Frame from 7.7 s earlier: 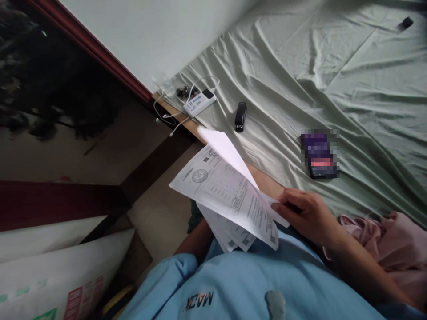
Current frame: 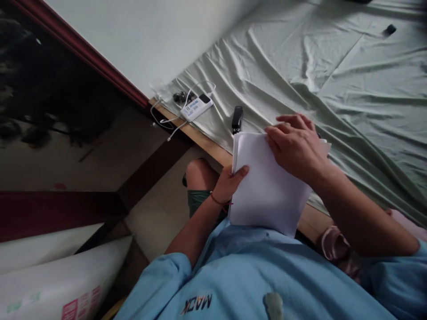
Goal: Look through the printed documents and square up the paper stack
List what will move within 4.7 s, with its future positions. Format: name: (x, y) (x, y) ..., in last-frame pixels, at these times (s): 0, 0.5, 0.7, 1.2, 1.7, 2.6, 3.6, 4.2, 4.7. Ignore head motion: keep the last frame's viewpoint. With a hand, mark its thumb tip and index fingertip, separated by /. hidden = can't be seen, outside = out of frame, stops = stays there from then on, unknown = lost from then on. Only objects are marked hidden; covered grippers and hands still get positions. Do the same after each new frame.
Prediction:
stack of white printed papers: (270, 185) (269, 187) (270, 186) (270, 187) (267, 185) (258, 171) (260, 166) (248, 177) (258, 178)
left hand: (248, 166)/(248, 176) (240, 162)/(247, 163) (243, 162)/(251, 167) (249, 165)/(249, 173) (246, 160)/(248, 169) (235, 153)/(235, 158) (238, 150)/(237, 155) (220, 168)/(222, 172) (228, 169)/(230, 168)
right hand: (269, 138)/(261, 134) (257, 143)/(252, 146) (259, 141)/(247, 137) (255, 144)/(242, 143) (252, 135)/(252, 144) (245, 129)/(245, 132) (241, 126)/(231, 128) (273, 155)/(277, 143) (283, 154)/(279, 159)

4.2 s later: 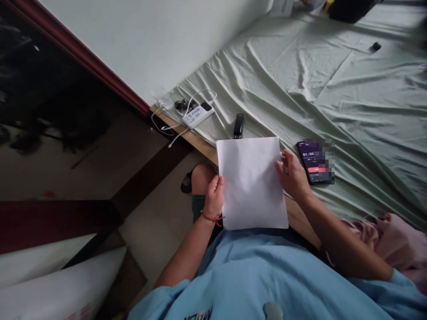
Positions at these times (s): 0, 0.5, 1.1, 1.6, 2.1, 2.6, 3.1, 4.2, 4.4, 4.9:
stack of white printed papers: (252, 183) (262, 185) (259, 184) (262, 181) (263, 185) stops
left hand: (224, 175)/(226, 179) (232, 176)/(234, 174) (242, 179)/(240, 180) (241, 186)/(243, 191) (243, 187)/(245, 192) (237, 186)/(242, 190) (238, 186)/(242, 189) (238, 187)/(243, 190) (238, 187)/(242, 191) (232, 182)/(236, 183)
right hand: (276, 162)/(279, 150) (286, 161)/(282, 165) (283, 163)/(276, 164) (285, 162)/(280, 167) (285, 165)/(283, 159) stops

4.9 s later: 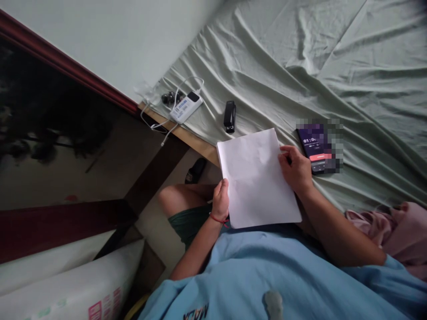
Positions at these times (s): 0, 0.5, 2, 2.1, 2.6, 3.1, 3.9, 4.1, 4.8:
left hand: (226, 178)/(232, 178) (226, 173)/(230, 180) (223, 162)/(224, 171) stops

